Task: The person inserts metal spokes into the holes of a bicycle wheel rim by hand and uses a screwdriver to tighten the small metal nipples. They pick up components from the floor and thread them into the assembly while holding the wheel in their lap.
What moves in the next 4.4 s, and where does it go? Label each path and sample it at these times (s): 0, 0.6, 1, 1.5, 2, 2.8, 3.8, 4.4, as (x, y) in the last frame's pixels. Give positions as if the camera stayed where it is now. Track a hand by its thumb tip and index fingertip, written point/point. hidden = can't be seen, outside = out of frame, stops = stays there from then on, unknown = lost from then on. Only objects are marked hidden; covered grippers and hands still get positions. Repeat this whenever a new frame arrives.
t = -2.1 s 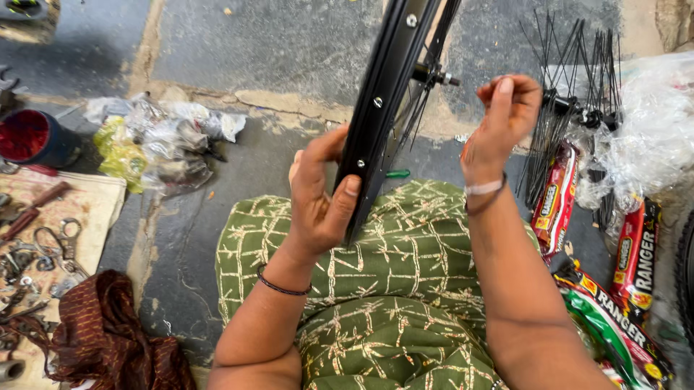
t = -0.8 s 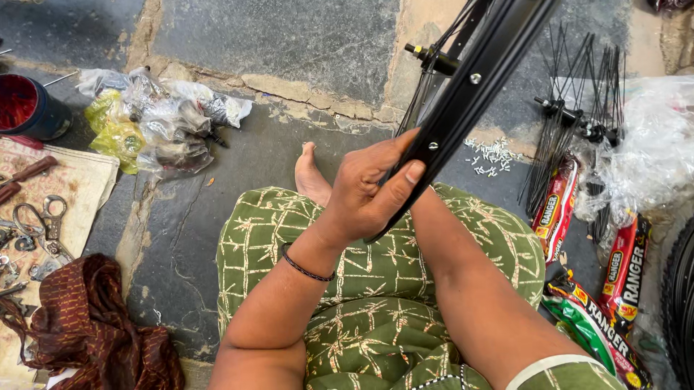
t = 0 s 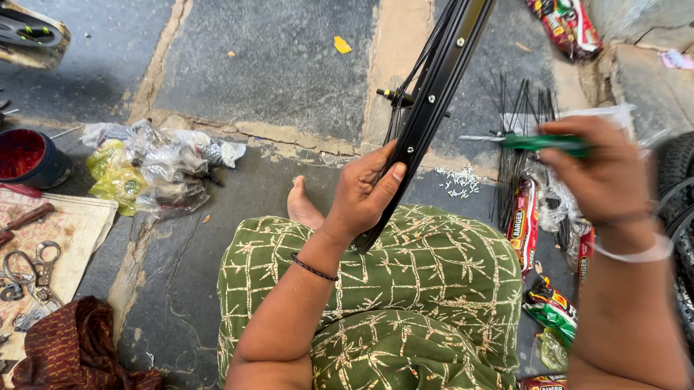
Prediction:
black spoked bicycle wheel: (427, 106) (434, 109) (433, 109) (433, 107) (432, 99) (429, 101) (417, 99) (414, 94)
green-handled screwdriver: (526, 142) (475, 167) (448, 169) (434, 168) (416, 170) (389, 173) hidden hidden
left hand: (402, 167)/(407, 143) (406, 172)/(408, 146) (405, 172)/(408, 147) (405, 172)/(409, 147) (403, 177)/(408, 164) (399, 182)/(403, 169) (388, 184)/(387, 177) (385, 182)/(387, 175)
right hand: (540, 157)/(548, 135) (491, 191)/(493, 150) (478, 194)/(469, 168) (493, 198)/(448, 175) (441, 222)/(382, 191) (426, 215)/(348, 191) (388, 199)/(374, 187) (389, 198)/(357, 178)

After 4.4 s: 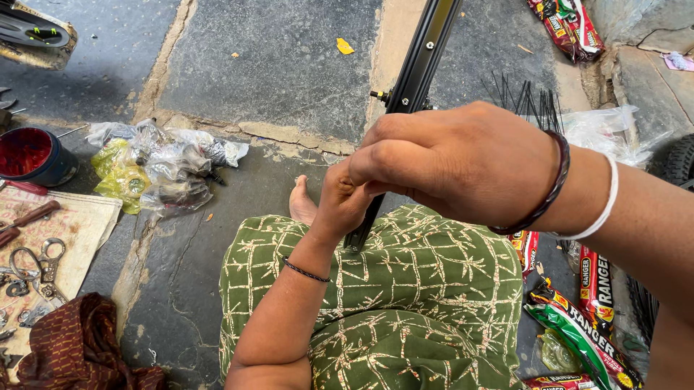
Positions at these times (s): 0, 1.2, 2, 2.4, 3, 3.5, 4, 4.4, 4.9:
black spoked bicycle wheel: (412, 92) (416, 103) (411, 102) (414, 82) (402, 102) (400, 98) (413, 103) (413, 101) (414, 97)
green-handled screwdriver: hidden hidden hidden hidden (504, 143) (501, 141) (487, 119) (469, 135) (446, 138)
left hand: (383, 179)/(386, 172) (392, 185)/(389, 175) (392, 191)/(382, 144) (370, 174)/(369, 156) (348, 125)/(356, 109) (337, 109)/(345, 93) (395, 144)/(402, 127) (400, 148)/(402, 126) (401, 149)/(403, 130)
right hand: (387, 190)/(354, 169) (399, 186)/(375, 171) (404, 193)/(380, 177) (358, 177)/(322, 165) (533, 120)/(528, 93) (500, 153)/(503, 125) (528, 126)/(534, 120) (451, 159)/(483, 106) (423, 161)/(455, 120)

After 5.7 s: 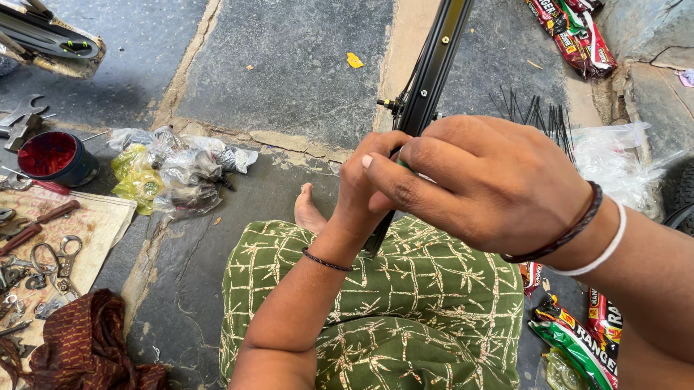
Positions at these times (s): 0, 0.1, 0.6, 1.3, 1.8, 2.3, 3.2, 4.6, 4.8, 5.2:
black spoked bicycle wheel: (421, 103) (424, 101) (446, 72) (443, 70) (428, 103) (419, 106) (390, 139) (402, 116) (392, 112) (375, 107)
green-handled screwdriver: (404, 161) (401, 175) (407, 163) hidden hidden (448, 129) (421, 109) (407, 212) (400, 202) (400, 202)
left hand: (411, 165)/(406, 145) (416, 166)/(411, 145) (411, 163)/(404, 150) (391, 167)/(397, 164) (408, 174)/(401, 152) (387, 160)/(376, 131) (342, 191)/(354, 181) (349, 189)/(356, 168) (343, 197)/(346, 175) (348, 205)/(344, 193)
right hand: (391, 202)/(358, 161) (404, 217)/(356, 173) (388, 170)/(435, 147) (401, 164)/(418, 146) (407, 184)/(366, 166) (404, 146)/(442, 114) (398, 108)/(398, 98) (419, 189)/(420, 189) (421, 188)/(426, 189) (449, 197)/(462, 204)

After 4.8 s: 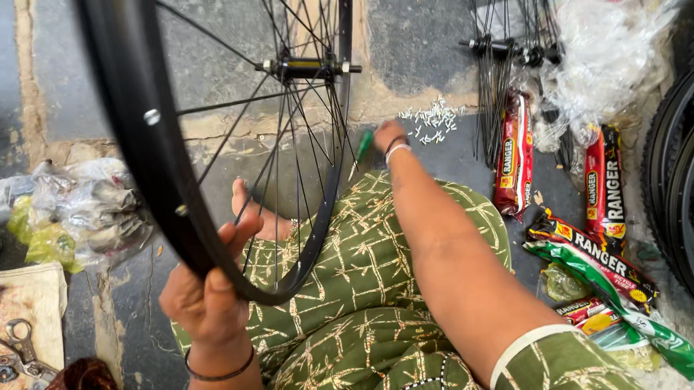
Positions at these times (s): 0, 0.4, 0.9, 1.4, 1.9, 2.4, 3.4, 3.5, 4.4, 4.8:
black spoked bicycle wheel: (249, 114) (226, 111) (262, 111) (282, 133) (293, 133) (291, 130) (279, 139) (270, 128) (285, 199) (279, 199)
small silver spoke nipple: hidden hidden hidden (378, 139) hidden hidden hidden hidden (291, 232) (291, 236)
left hand: (221, 270)/(221, 229) (224, 288)/(231, 250) (253, 267)/(260, 227) (286, 235)/(293, 196) (301, 227)/(305, 198) (302, 232)/(308, 217) (287, 254)/(284, 220) (284, 253)/(286, 222) (289, 238)/(284, 231) (291, 240)/(288, 232)
right hand: (377, 126)/(383, 123) (414, 120)/(430, 123) (429, 111)/(432, 114) (392, 147)/(381, 139) (277, 268)/(237, 258) (275, 272)/(244, 260) (262, 280)/(256, 263) (245, 264)/(222, 245) (196, 170)/(236, 139) (187, 170)/(223, 138)

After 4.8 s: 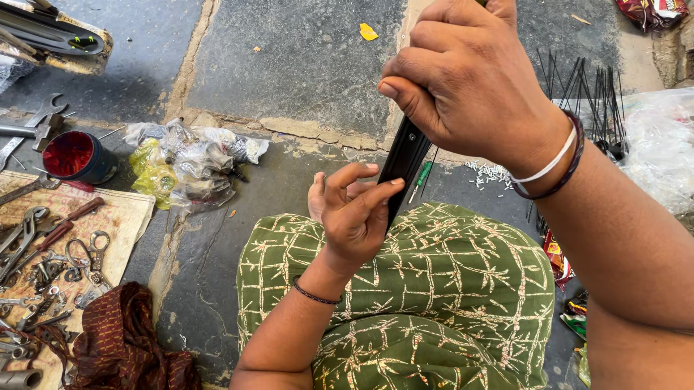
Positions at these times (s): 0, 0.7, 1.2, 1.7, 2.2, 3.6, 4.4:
black spoked bicycle wheel: (410, 146) (435, 104) (427, 101) (435, 103) (434, 102) (433, 98) (416, 99)
small silver spoke nipple: (393, 189) (394, 192) (393, 191) (393, 191) (392, 191) (388, 173) (357, 129)
left hand: (388, 197)/(394, 184) (386, 195)/(390, 181) (383, 197)/(392, 186) (393, 195)/(387, 186) (380, 195)/(387, 179) (375, 180)/(369, 166) (366, 171)/(336, 129)
right hand: (381, 90)/(402, 82) (390, 181)/(392, 174) (397, 187)/(394, 169) (386, 177)/(407, 179) (391, 179)/(386, 171) (390, 168)/(391, 158) (397, 169)/(416, 140)

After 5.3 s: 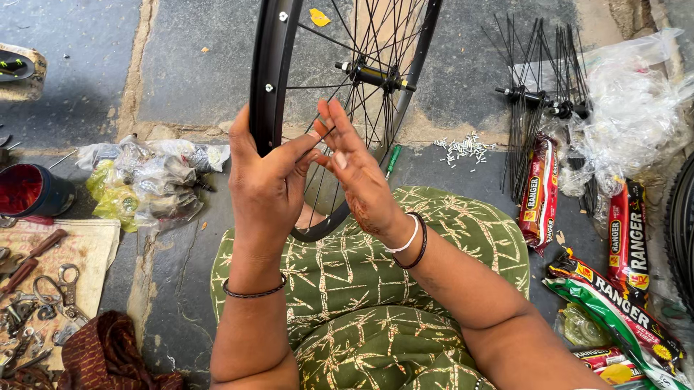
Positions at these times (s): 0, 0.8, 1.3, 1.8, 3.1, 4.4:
black spoked bicycle wheel: (347, 92) (337, 91) (360, 91) (361, 92) (345, 98) (327, 94)
small silver spoke nipple: (269, 88) (264, 77) (293, 71) (288, 63) (320, 65) (267, 118)
left hand: (314, 150)/(307, 132) (317, 146)/(310, 132) (334, 141)/(327, 125) (324, 131)/(320, 120) (311, 151)/(319, 125) (284, 188)/(287, 157)
right hand: (335, 159)/(334, 105) (364, 141)/(360, 127) (392, 102)/(391, 101) (383, 149)/(388, 143) (338, 120)/(332, 107) (435, 164)/(448, 159)

